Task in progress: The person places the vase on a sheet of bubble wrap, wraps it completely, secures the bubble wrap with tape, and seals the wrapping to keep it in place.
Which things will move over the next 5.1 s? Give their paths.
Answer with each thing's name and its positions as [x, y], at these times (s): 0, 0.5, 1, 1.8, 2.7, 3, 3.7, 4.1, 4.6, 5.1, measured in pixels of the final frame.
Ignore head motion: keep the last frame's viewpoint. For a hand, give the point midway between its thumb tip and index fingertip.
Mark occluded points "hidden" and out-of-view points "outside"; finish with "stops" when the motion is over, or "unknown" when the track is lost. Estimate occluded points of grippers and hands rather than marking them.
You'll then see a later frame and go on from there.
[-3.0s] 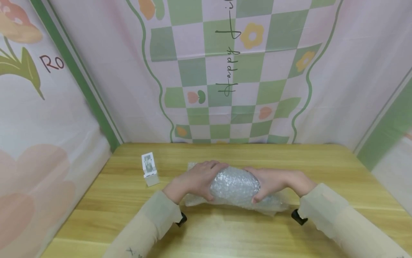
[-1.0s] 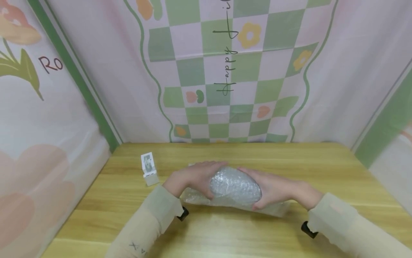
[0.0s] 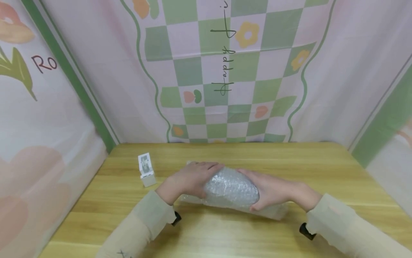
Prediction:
left hand: [224, 181] [222, 178] [226, 183] [225, 183] [222, 178] [222, 175] [222, 174] [222, 172] [221, 172] [199, 153]

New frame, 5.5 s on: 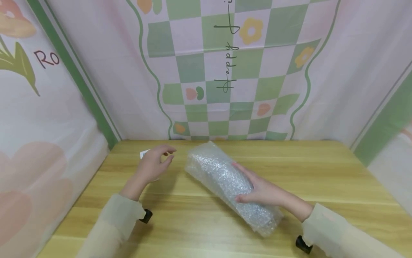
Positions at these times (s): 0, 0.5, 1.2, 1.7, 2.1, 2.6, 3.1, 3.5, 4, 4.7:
left hand: [184, 153] [164, 158] [155, 170] [157, 170] [157, 170] [158, 173] [157, 173] [156, 173] [153, 167] [153, 174]

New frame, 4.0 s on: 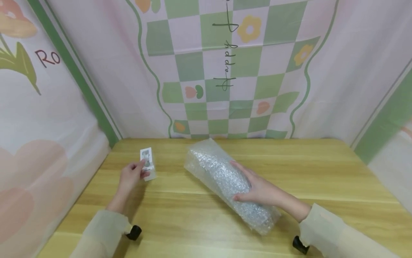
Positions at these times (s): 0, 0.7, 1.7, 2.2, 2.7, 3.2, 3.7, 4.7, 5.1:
piece of clear tape: hidden [147, 171] [147, 176] [148, 177] [148, 175] [148, 175] [148, 176] [147, 175] [155, 168]
left hand: [153, 165] [152, 171] [155, 178] [155, 176] [155, 177] [154, 177] [154, 177] [158, 175] [169, 172]

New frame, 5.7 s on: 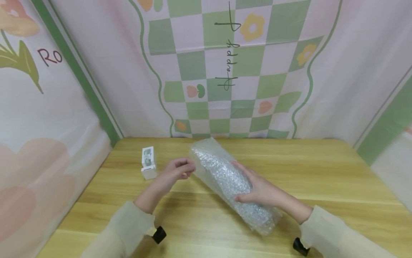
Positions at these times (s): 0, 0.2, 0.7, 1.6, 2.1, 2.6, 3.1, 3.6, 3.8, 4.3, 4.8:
piece of clear tape: [192, 163] [202, 165] [213, 170] [213, 174] [215, 173] [213, 176] [218, 175] stops
left hand: [203, 168] [212, 170] [223, 174] [223, 178] [223, 178] [219, 182] [229, 177] [228, 175] stops

